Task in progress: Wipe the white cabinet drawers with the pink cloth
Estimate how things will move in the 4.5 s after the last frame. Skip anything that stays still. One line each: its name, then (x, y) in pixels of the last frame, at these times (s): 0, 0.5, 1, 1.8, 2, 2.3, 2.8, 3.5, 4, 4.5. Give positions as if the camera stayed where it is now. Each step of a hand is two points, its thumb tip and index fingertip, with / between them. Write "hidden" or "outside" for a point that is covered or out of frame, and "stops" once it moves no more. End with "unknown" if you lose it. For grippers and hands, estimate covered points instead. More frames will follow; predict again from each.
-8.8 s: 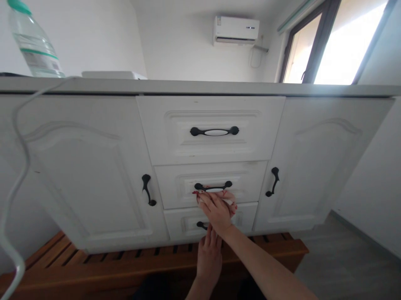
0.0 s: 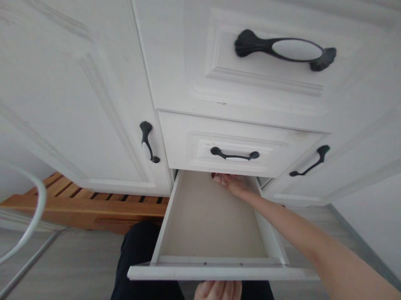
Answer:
pink patterned cloth: (219, 178) (222, 247) (228, 187) (171, 240) (181, 245) (250, 246) (251, 246) (239, 246) (210, 236) (136, 279)
white drawer with black handle: (216, 242) (215, 242) (216, 242) (219, 244) (217, 247) (215, 245) (220, 240) (216, 240) (222, 236) (217, 237)
left hand: (237, 273)/(233, 280) (239, 278)/(236, 280) (232, 279)/(236, 282) (235, 281)/(236, 283) (234, 282)/(236, 284) (236, 287)/(238, 286) (234, 285)/(238, 283) (237, 295)/(238, 288) (235, 277)/(238, 277) (234, 291)/(240, 284)
right hand: (224, 185)/(218, 174) (233, 256)/(220, 249) (233, 191)/(230, 186) (174, 250)/(174, 234) (185, 258)/(183, 248) (253, 251)/(248, 247) (263, 250)/(254, 247) (261, 255)/(254, 255) (215, 240)/(214, 237) (156, 239)/(138, 297)

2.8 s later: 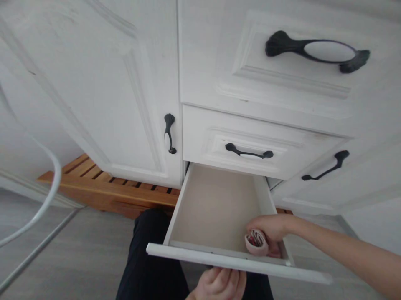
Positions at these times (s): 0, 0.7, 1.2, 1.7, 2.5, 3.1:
pink patterned cloth: (257, 242) (244, 241) (218, 226) (159, 247) (318, 274) (329, 280)
white drawer with black handle: (227, 232) (222, 232) (229, 229) (224, 229) (222, 232) (227, 207)
left hand: (238, 275)/(243, 273) (240, 285)/(242, 278) (239, 268)/(243, 268) (237, 280)/(245, 274) (235, 287)/(244, 274) (234, 236)/(242, 225)
right hand: (269, 247)/(260, 243) (267, 253)/(259, 251) (223, 231)/(222, 228) (177, 217)/(158, 264) (334, 299)/(323, 271) (333, 275)/(342, 272)

